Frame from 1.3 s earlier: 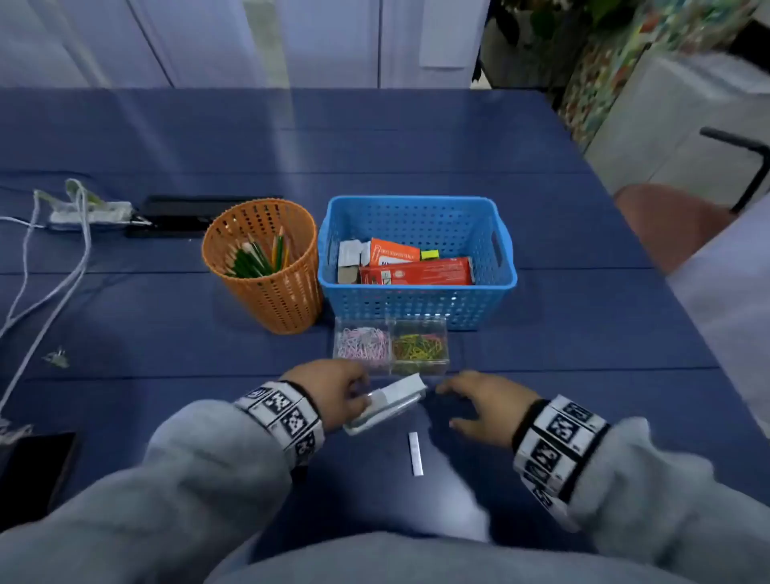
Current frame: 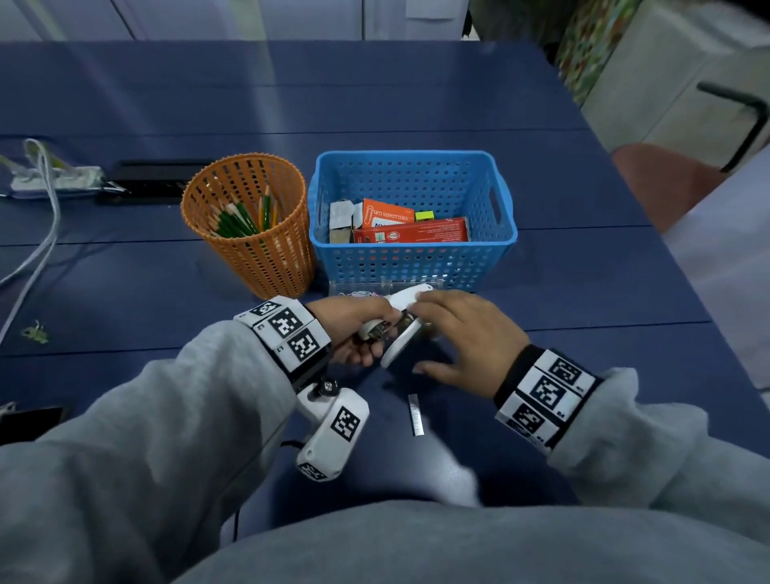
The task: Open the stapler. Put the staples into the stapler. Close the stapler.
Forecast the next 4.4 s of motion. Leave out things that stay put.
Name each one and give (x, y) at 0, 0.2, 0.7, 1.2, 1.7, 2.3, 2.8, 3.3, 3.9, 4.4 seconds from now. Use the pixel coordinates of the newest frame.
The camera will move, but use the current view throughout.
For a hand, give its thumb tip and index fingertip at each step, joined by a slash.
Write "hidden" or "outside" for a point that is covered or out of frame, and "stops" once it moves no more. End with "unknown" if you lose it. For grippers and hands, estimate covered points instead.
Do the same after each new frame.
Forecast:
white stapler: (401, 323) (409, 319) (410, 322) (446, 278) (419, 307) (393, 329) (364, 361) (364, 368) (375, 369) (375, 370)
strip of silver staples: (415, 414) (415, 414) (415, 414) (415, 414) (415, 414) (415, 414) (415, 414) (415, 414) (415, 414) (401, 350)
left hand: (398, 313)/(394, 338) (403, 317)/(397, 325) (406, 295)/(410, 296) (441, 324)/(443, 268) (407, 301)/(401, 284) (394, 320)/(381, 295) (310, 353)/(307, 332) (308, 376)/(320, 355) (354, 381)/(367, 360) (346, 382)/(359, 362)
right hand: (418, 371)/(412, 308) (417, 350)/(441, 280) (418, 355)/(421, 270) (428, 320)/(436, 279) (428, 330)/(438, 297) (416, 359)/(415, 323) (397, 379)/(394, 343) (403, 385)/(403, 353) (440, 437)/(419, 425) (411, 359)/(411, 352)

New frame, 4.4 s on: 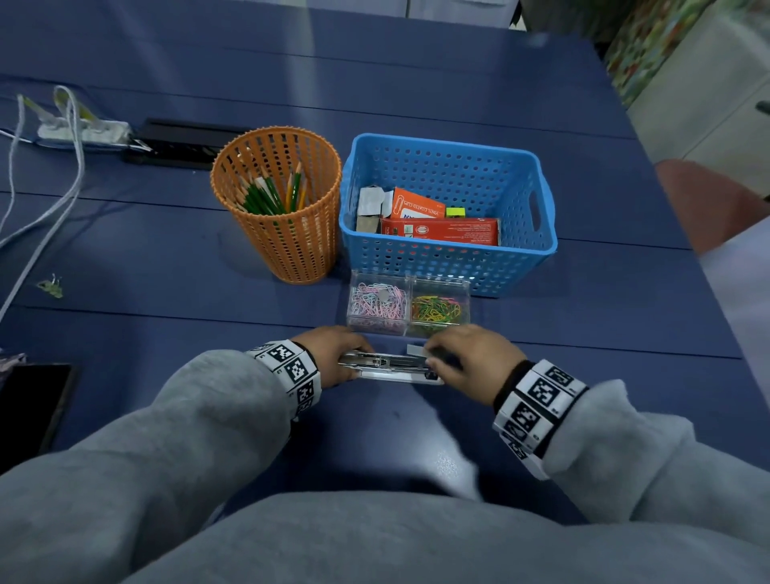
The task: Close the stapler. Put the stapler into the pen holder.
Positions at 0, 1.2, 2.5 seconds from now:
white stapler: (389, 366) (358, 361) (415, 360)
left hand: (359, 375)/(373, 356) (292, 363)/(296, 341) (412, 374)/(417, 351)
right hand: (430, 361)/(430, 353) (417, 370)/(420, 364) (421, 377)/(429, 367)

